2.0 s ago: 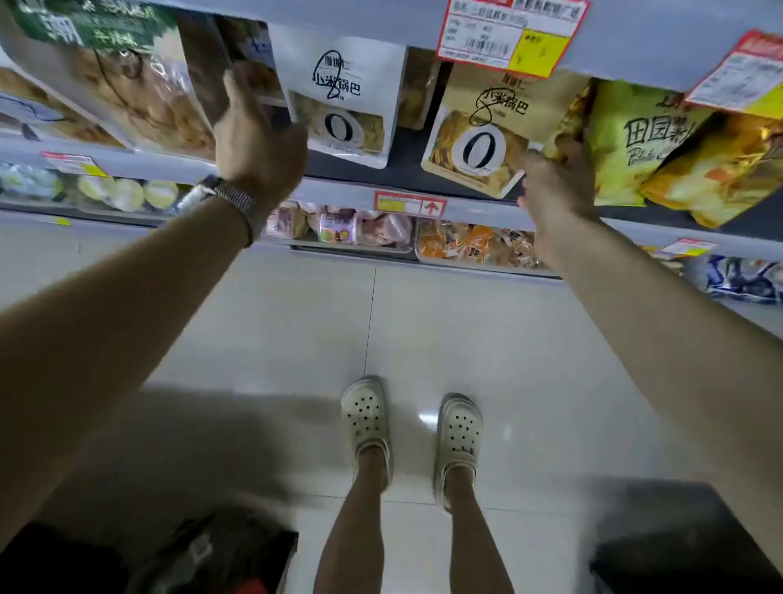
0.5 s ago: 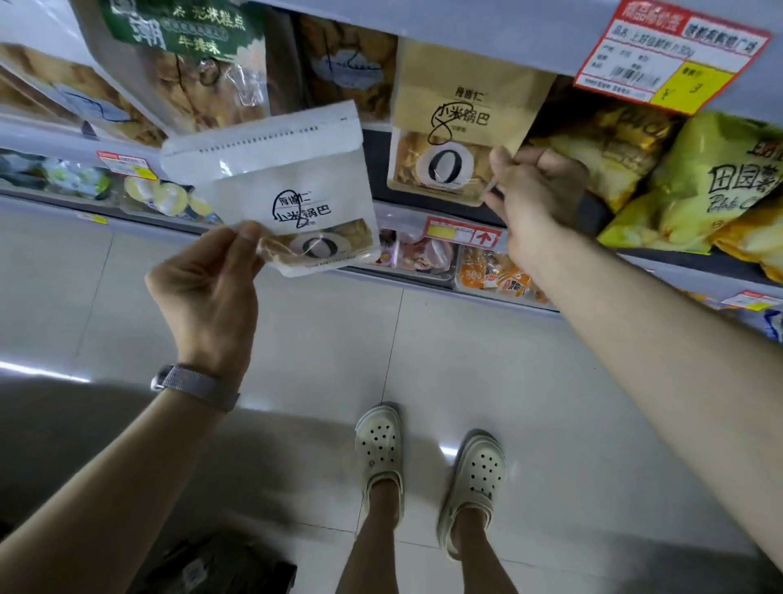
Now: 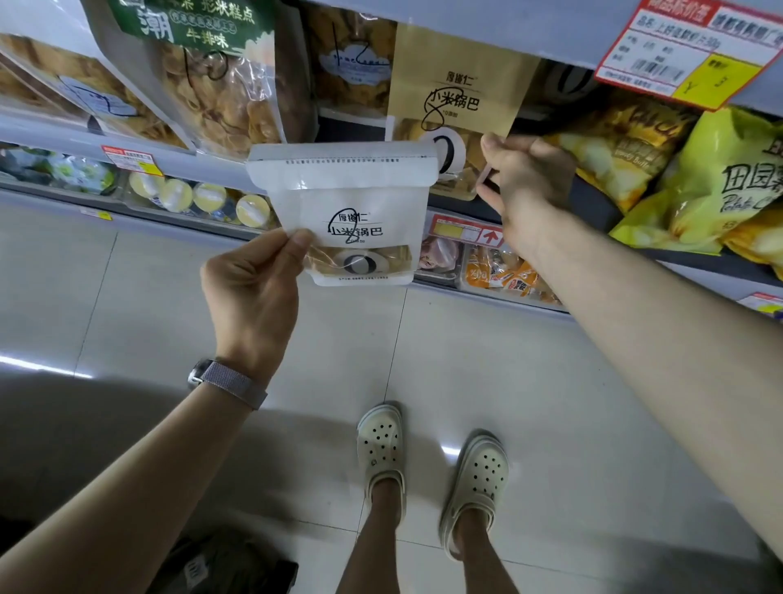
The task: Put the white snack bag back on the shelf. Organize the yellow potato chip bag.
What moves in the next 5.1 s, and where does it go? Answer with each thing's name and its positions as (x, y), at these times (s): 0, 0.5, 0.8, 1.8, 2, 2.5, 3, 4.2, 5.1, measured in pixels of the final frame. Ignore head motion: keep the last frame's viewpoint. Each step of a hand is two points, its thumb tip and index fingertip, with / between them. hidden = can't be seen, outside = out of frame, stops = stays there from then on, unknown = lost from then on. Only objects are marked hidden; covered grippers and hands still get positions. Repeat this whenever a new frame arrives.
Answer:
white millet crisp pouch: (349, 214) (556, 175) (610, 171) (579, 151) (572, 155) (563, 158) stops
tan millet crisp pouch: (453, 108) (426, 135) stops
lime-yellow potato chip bag: (722, 184) (722, 184) (722, 184) (722, 184) (722, 184) (722, 184) (723, 195) (677, 250) (704, 271)
golden-yellow potato chip bag: (761, 239) (761, 239) (761, 239) (761, 239) (761, 239) (761, 239) (761, 239) outside (729, 200)
left hand: (305, 232)/(313, 241) (493, 170)/(495, 183) (568, 152)/(566, 190) (514, 220)/(544, 195) (504, 233)/(525, 184) (626, 293)/(592, 243) (757, 221)/(698, 160) (710, 278)/(644, 231) (724, 301)/(669, 265)
right hand: (483, 138)/(488, 148) (563, 255)/(574, 233) (658, 191)/(646, 195) (594, 188)/(613, 169) (585, 190)/(605, 178) (692, 264)/(690, 234) outside outside (742, 276)/(752, 247)

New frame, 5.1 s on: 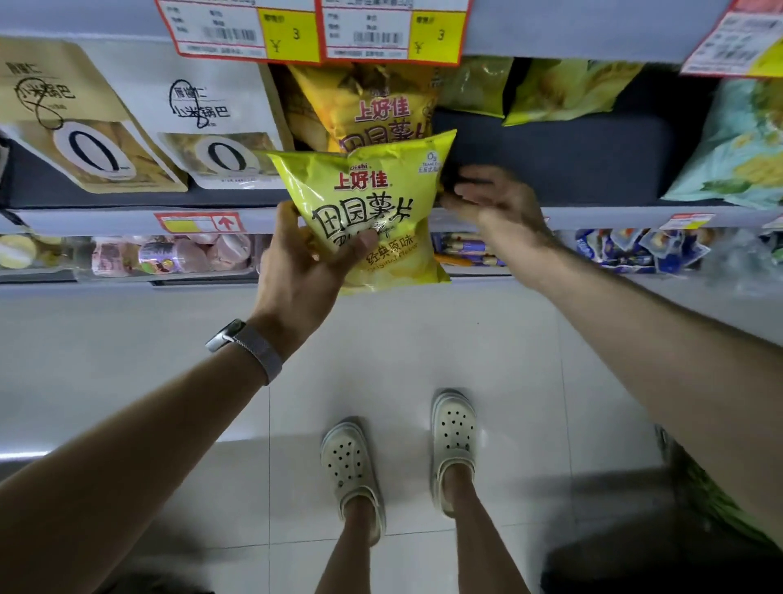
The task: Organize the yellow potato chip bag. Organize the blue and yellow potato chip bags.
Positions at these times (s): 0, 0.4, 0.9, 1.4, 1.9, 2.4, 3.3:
lime-yellow potato chip bag: (365, 211) (474, 206) (514, 120) (513, 126) (516, 130) (507, 166) (507, 166)
left hand: (376, 237)/(329, 213) (493, 223)/(441, 205) (519, 183)/(493, 121) (544, 181)/(491, 130) (516, 204)/(487, 164) (520, 265)/(500, 263) unknown
right hand: (441, 207)/(460, 175) (512, 249)/(513, 223) (536, 160)/(556, 128) (526, 167)/(542, 134) (548, 178)/(553, 156) (655, 270)/(641, 265) unknown

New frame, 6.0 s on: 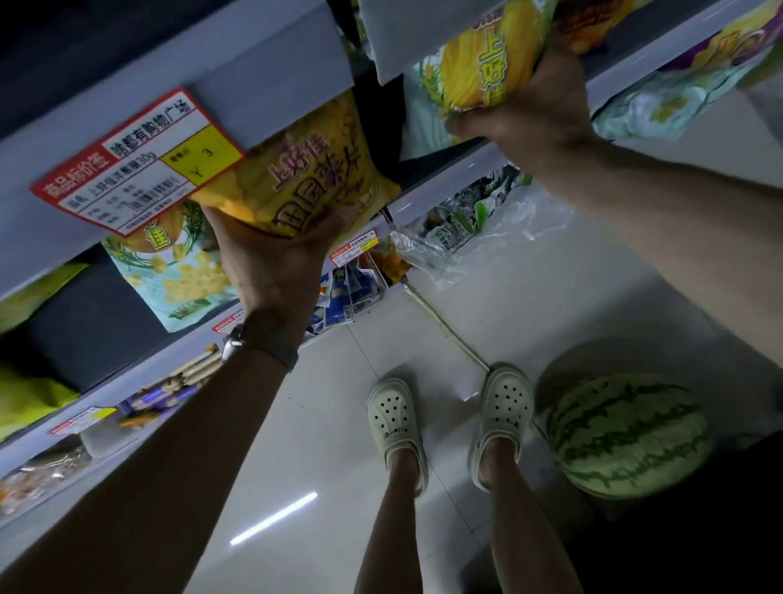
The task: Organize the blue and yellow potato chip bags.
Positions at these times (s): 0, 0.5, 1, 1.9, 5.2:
golden-yellow potato chip bag: hidden hidden hidden (424, 91) (411, 111)

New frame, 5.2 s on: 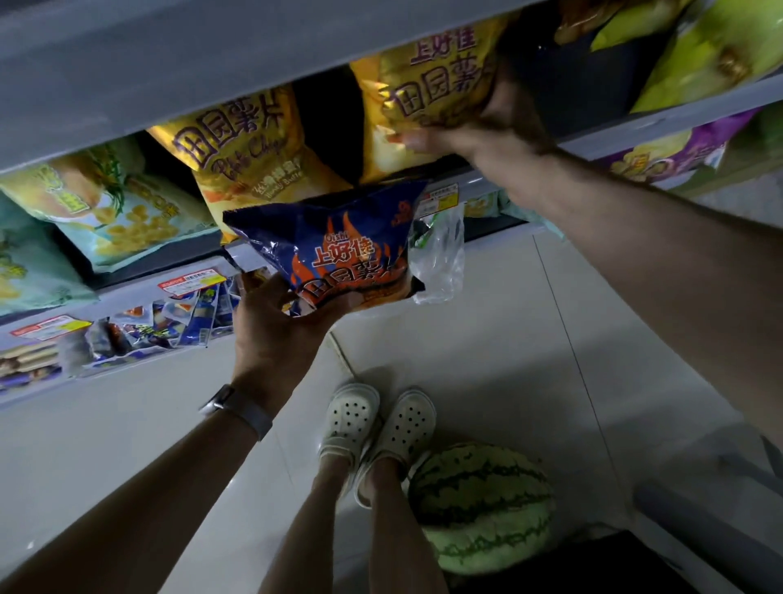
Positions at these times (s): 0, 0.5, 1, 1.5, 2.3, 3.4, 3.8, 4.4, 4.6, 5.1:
dark blue flame chip bag: hidden (389, 222) (560, 84) (588, 44) (587, 52) stops
lime-yellow potato chip bag: (716, 51) (716, 51) (716, 51) (716, 51) (716, 51) outside outside (648, 115) (588, 158) (664, 129)

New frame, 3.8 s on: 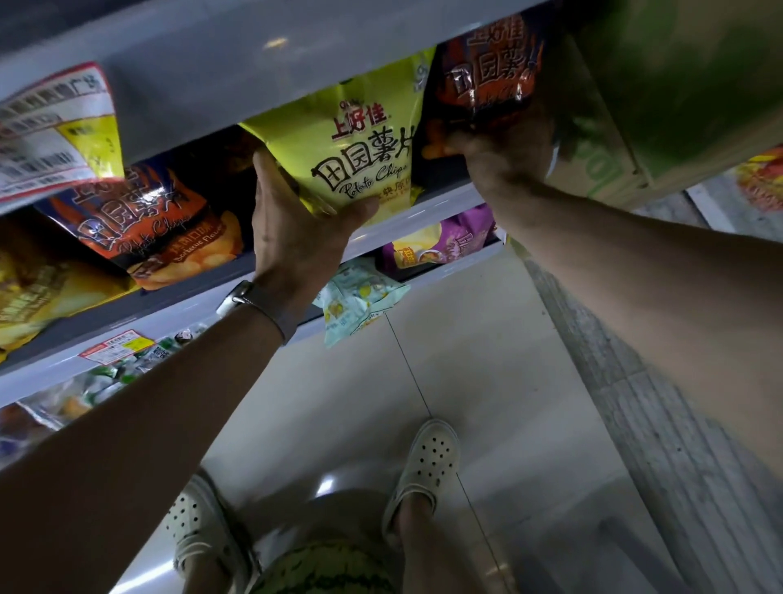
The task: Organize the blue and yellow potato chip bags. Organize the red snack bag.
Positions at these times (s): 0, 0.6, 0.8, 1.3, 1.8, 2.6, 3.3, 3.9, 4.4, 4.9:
lime-yellow potato chip bag: (355, 141) (261, 267) (220, 310) (278, 281) (460, 157) (504, 68) (496, 131) stops
dark blue flame chip bag: hidden (412, 134) (335, 158) (311, 163) (315, 190) stops
left hand: (378, 201)/(297, 154) (283, 333)/(201, 280) (238, 377)/(163, 330) (277, 345)/(211, 297) (486, 230)/(416, 185) (512, 120)/(467, 97) (521, 278)/(496, 276) unknown

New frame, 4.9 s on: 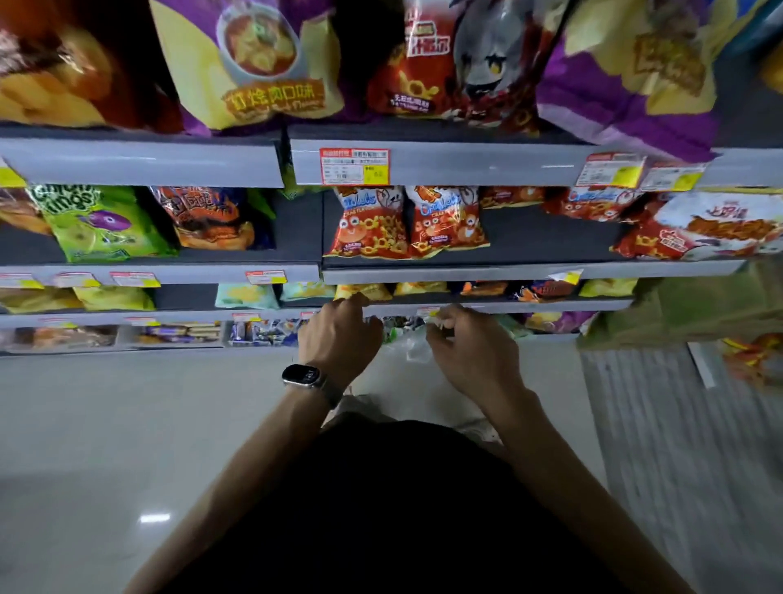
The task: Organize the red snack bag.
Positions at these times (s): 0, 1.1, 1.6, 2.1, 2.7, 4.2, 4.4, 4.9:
red and white snack bag: (369, 222) (368, 220) (393, 220) (517, 220) (533, 222) (507, 225) stops
red and white snack bag: (445, 218) (447, 221) (516, 220) (617, 225) (625, 223) (587, 230) (587, 230) hidden
left hand: (376, 312)/(370, 297) (366, 233)/(348, 234) (388, 242)/(371, 242) (499, 232)/(482, 236) (518, 232)/(499, 231) (319, 376)/(319, 352) (265, 388)/(262, 364) (188, 376)/(184, 361)
right hand: (429, 321)/(438, 315) (438, 236)/(455, 235) (504, 243)/(516, 244) (594, 243)/(609, 240) (602, 241)/(616, 239) (364, 359)/(372, 348) (312, 361)/(326, 345) (224, 346)/(239, 335)

